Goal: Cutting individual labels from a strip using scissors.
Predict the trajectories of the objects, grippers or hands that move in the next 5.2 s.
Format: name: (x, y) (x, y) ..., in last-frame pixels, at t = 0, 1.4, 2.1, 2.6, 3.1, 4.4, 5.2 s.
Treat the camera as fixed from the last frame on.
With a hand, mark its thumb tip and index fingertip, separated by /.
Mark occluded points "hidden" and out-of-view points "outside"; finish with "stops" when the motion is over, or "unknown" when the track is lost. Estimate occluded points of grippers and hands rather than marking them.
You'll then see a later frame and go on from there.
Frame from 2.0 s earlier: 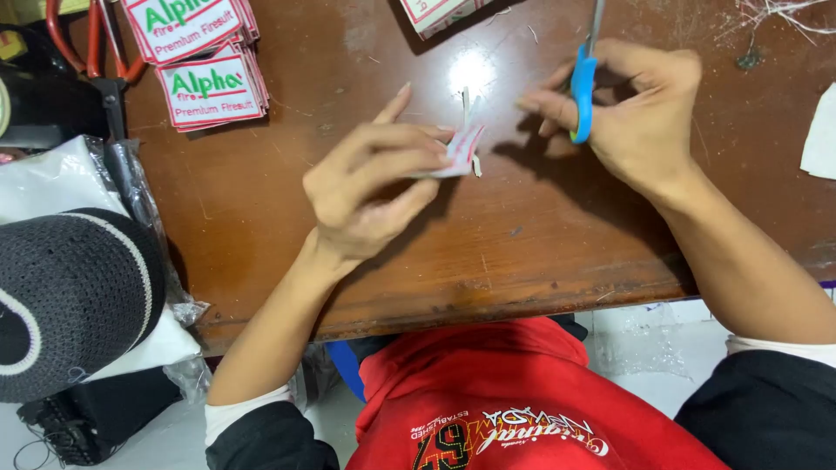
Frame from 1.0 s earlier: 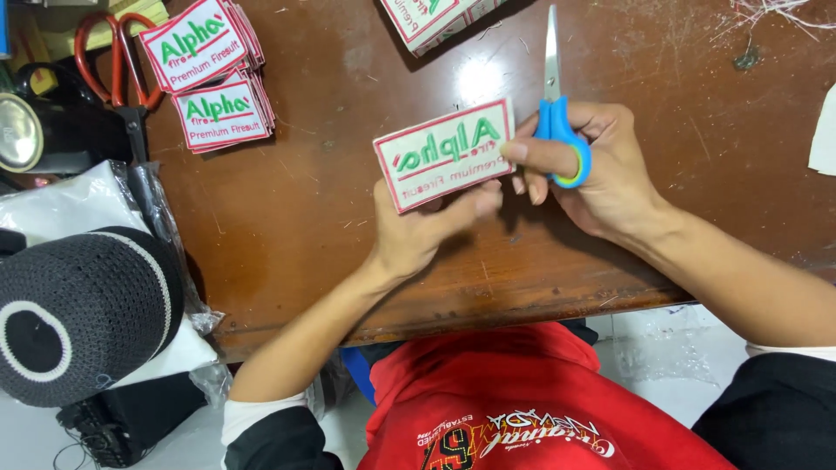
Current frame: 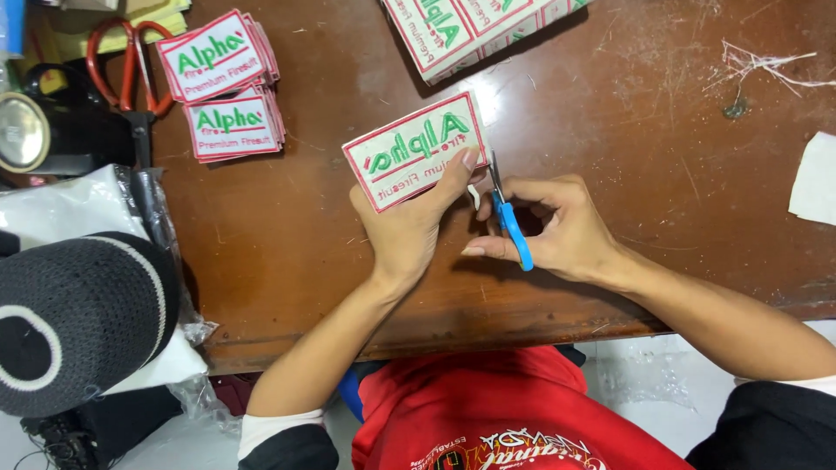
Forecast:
embroidered Alpha label: (417, 151) (424, 157) (426, 162) (426, 162) (428, 165) (432, 170) (435, 175)
left hand: (480, 165)/(445, 133) (480, 171)/(449, 137) (485, 174)/(461, 145) (488, 173)/(466, 144) (490, 176)/(468, 148) (493, 177)/(475, 150) (497, 188)/(476, 157)
right hand: (469, 245)/(482, 218) (472, 241)/(496, 221) stops

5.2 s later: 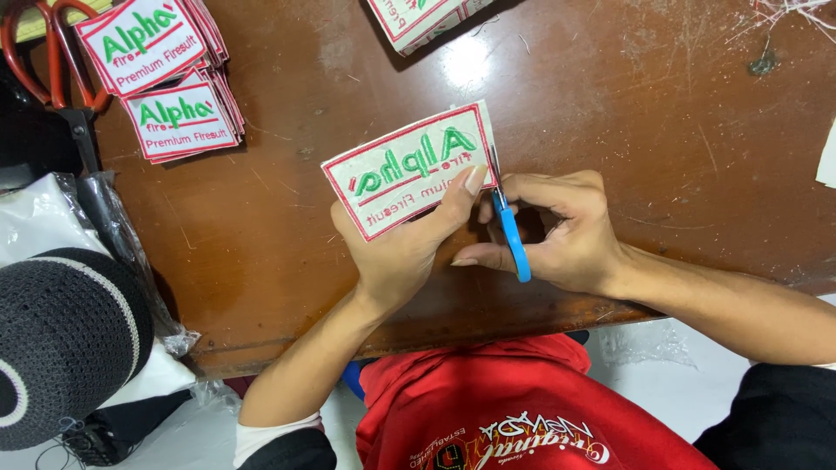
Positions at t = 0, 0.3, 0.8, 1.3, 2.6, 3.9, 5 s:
embroidered Alpha label: (411, 168) (412, 169) (413, 169) (415, 169) (414, 172) (418, 178) (422, 183)
left hand: (483, 178)/(456, 145) (485, 178)/(457, 149) (487, 178)/(461, 151) (493, 180)/(468, 153) (494, 160)/(475, 163) (498, 162)/(483, 178) (496, 172)/(479, 170)

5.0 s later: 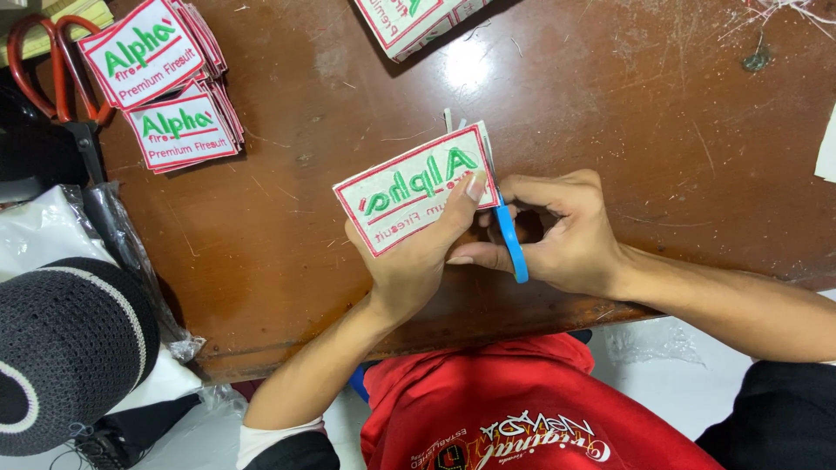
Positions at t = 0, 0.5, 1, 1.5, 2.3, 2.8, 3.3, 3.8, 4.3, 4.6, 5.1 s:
embroidered Alpha label: (417, 188) (416, 188) (419, 188) (428, 170) (408, 221) (410, 224) (411, 229) stops
small blue-handled scissors: (503, 213) (502, 209) (504, 210) (514, 202) (483, 224) stops
left hand: (489, 175)/(473, 173) (482, 173)/(470, 175) (488, 171)/(475, 182) (430, 208)/(430, 201) (433, 185)/(434, 184) (435, 188)/(435, 189) (437, 191)/(440, 196) (437, 192)/(440, 195) (440, 194)/(443, 196) stops
right hand: (453, 248)/(484, 225) (457, 240)/(486, 226) (456, 239)/(486, 223) (467, 231)/(493, 217) (445, 271)/(494, 253) (443, 273)/(472, 248) (447, 274)/(484, 251) stops

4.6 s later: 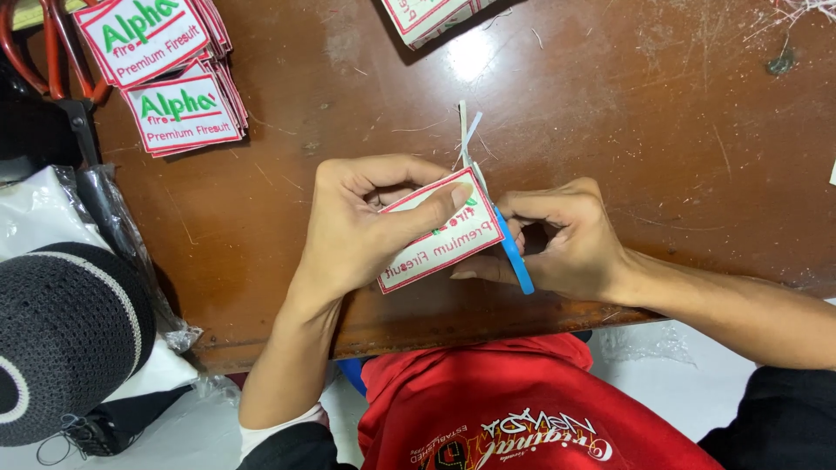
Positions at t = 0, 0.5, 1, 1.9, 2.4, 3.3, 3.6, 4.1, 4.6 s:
embroidered Alpha label: (432, 228) (431, 229) (432, 230) (435, 236) (437, 237) (436, 237) (438, 238) (422, 190) (367, 148)
small blue-handled scissors: (504, 230) (502, 227) (502, 226) (505, 230) (506, 229) (505, 227) (504, 224) (553, 125) (629, 71)
left hand: (463, 192)/(465, 195) (462, 192)/(464, 194) (465, 193)/(466, 198) (470, 201)/(469, 199) (472, 204)/(472, 202) (474, 206)/(473, 203) (475, 207)/(474, 203) (432, 157)/(437, 150) (369, 133)/(368, 103)
right hand: (456, 274)/(506, 257) (461, 271)/(505, 252) (461, 266)/(497, 246) (461, 275)/(493, 248) (465, 271)/(501, 249) (468, 264)/(513, 249) (471, 260)/(500, 244) (510, 176)/(583, 112) (568, 102)/(656, 109)

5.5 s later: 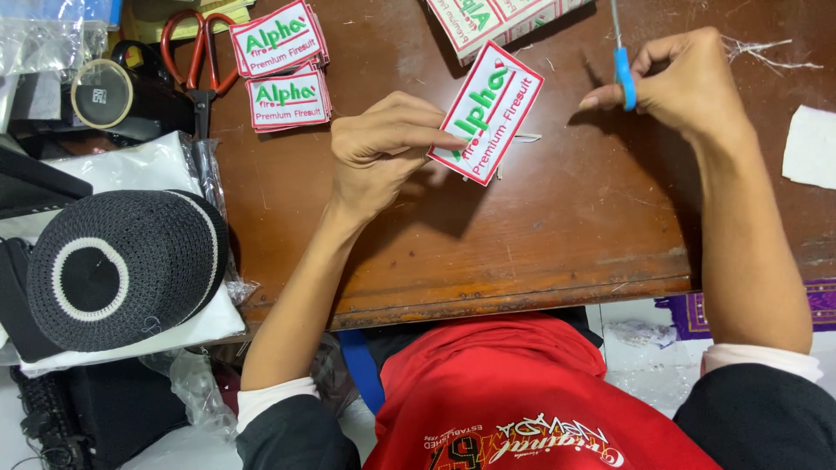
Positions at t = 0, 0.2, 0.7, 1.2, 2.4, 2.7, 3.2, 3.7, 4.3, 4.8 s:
embroidered Alpha label: (486, 114) (465, 94) (423, 87) (423, 97) (415, 88) (434, 92) (434, 95) (436, 108) (427, 141) (419, 134)
small blue-handled scissors: (620, 55) (547, 121) (460, 214) (442, 216) (442, 219) (442, 219) (442, 221) (468, 232) (584, 125) (505, 133)
bunch of thin white fabric trimmings: (515, 140) (515, 140) (515, 140) (515, 140) (611, 79) (674, 63) stops
left hand: (450, 140)/(457, 139) (431, 132)/(433, 126) (391, 128)/(404, 131) (391, 145)/(413, 144) (397, 134)/(408, 130) (415, 137)/(424, 131) (412, 141)/(425, 137) (436, 140)/(436, 139) (441, 138)/(417, 76) (431, 135)/(423, 127)
right hand: (582, 99)/(631, 95) (523, 162)/(565, 151) (477, 239)/(488, 211) (460, 248)/(476, 221) (570, 128)/(585, 59) (610, 87)/(630, 97) (472, 230)/(473, 218) (509, 232)/(507, 226) (590, 148)/(611, 126) (511, 177)/(511, 157)

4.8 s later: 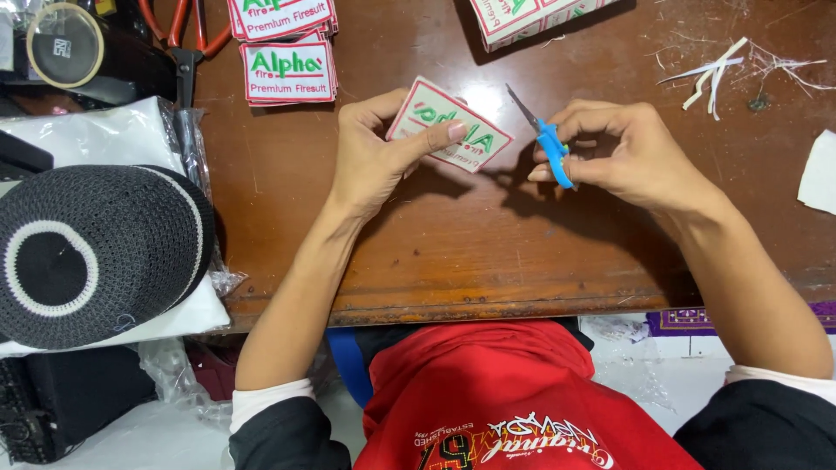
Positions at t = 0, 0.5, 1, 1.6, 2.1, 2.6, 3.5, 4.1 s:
embroidered Alpha label: (448, 128) (419, 109) (431, 113) (422, 102) (416, 98) stops
small blue-handled scissors: (546, 136) (500, 161) (496, 164) (504, 161) (499, 166) stops
left hand: (463, 131)/(453, 120) (448, 111)/(435, 110) (454, 120)/(442, 116) (456, 134)/(440, 115) (455, 133)/(436, 111) stops
right hand: (538, 181)/(540, 159) (496, 208)/(504, 197) (485, 220)/(507, 217) (502, 218)/(513, 215) (500, 224)/(518, 219) (500, 221)/(520, 218) (496, 224)/(526, 214) (495, 226)/(528, 212)

